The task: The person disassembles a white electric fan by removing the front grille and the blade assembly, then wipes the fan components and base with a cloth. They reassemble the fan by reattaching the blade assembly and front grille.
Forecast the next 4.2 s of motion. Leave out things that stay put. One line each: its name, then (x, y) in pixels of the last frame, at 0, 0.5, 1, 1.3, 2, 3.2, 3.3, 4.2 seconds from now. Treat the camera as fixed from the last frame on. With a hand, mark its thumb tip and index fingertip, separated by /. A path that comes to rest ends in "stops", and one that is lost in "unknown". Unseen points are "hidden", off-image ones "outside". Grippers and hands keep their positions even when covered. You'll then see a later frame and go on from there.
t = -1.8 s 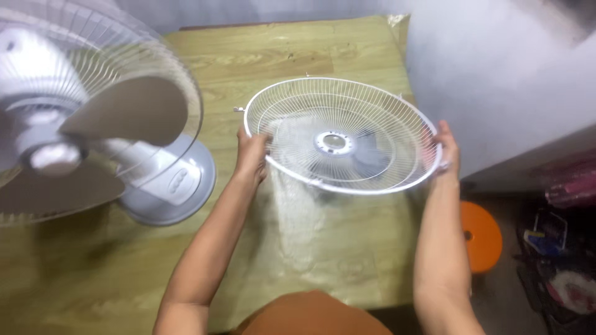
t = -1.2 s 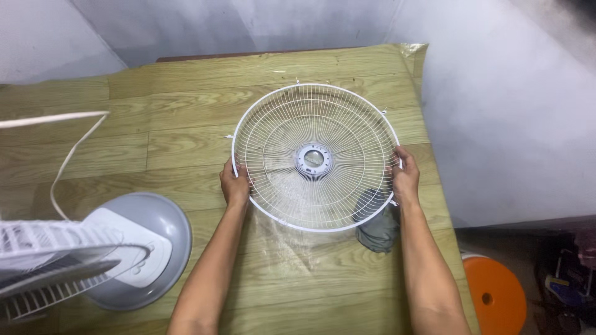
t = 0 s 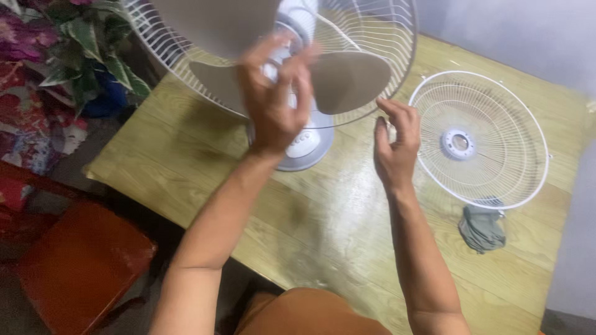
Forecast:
white table fan body with rear grille: (291, 61) (287, 53) (275, 64) (254, 74) stops
grey three-blade fan propeller: (275, 61) (275, 61) (275, 61) (275, 61) (281, 69) (263, 67) stops
small white blade lock nut: (287, 79) (287, 79) (287, 79) (287, 79) hidden (272, 80) (269, 84) (285, 73)
left hand: (299, 66)/(303, 48) (150, 13)/(142, 16) (194, 80)/(146, 80) (195, 82)/(109, 75) (298, 60)/(285, 53) (273, 45)/(267, 48) (275, 47)/(267, 46) (273, 60)/(268, 52)
right hand: (381, 121)/(382, 103) (368, 72)/(421, 61) (344, 22)/outside (331, 64)/(325, 69) (296, 75)/(303, 80) (257, 89)/(279, 62) (256, 92)/(273, 65) (283, 82)/(295, 76)

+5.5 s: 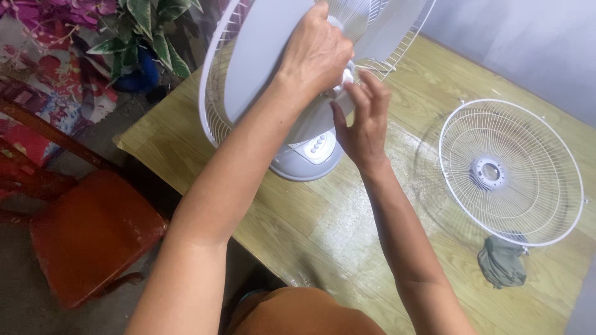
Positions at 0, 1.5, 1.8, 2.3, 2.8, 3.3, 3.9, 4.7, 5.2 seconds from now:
small white blade lock nut: (346, 79) (344, 76) (343, 82) (345, 80) (345, 83) (344, 82) (341, 94) (376, 163) (387, 181)
left hand: (343, 53)/(329, 61) (335, 55)/(327, 61) (335, 55)/(327, 62) (337, 53)/(329, 61) (338, 55)/(329, 63) (336, 57)/(330, 63) (337, 61)/(329, 64) (341, 59)/(366, 28) (371, 178)/(387, 166)
right hand: (329, 101)/(352, 81) (329, 105)/(350, 77) (328, 110)/(361, 78) (332, 103)/(349, 80) (329, 99)/(351, 72) (333, 101)/(357, 77) (322, 111)/(344, 81) (383, 153)/(382, 152) (391, 176)/(396, 176)

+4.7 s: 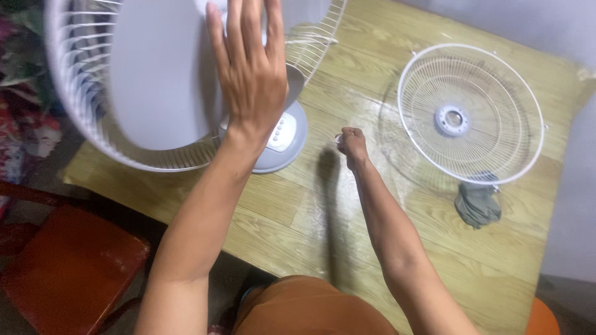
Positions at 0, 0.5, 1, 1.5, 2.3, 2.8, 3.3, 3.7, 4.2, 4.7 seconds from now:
grey three-blade fan propeller: (237, 56) (237, 56) (237, 56) (259, 68) (267, 71) (269, 83) (272, 89) (291, 111) (363, 125) (465, 157)
small white blade lock nut: (340, 141) (357, 155) hidden hidden hidden (358, 163) stops
left hand: (257, 47)/(271, 8) (335, 160)/(348, 144) (308, 134)/(316, 114) (265, 101)/(243, 92) (273, 86)/(229, 72) (279, 114)/(245, 85) (266, 115)/(245, 97) (277, 127)/(269, 114) (357, 131)/(343, 125) (437, 181)/(429, 169)
right hand: (345, 130)/(344, 129) (358, 151)/(363, 150) (327, 100)/(335, 90) (265, 79)/(264, 61) (272, 75)/(265, 70) (285, 80)/(270, 84) (313, 76)/(279, 81) (330, 97)/(293, 92) (400, 120)/(369, 124) (483, 193)/(481, 172)

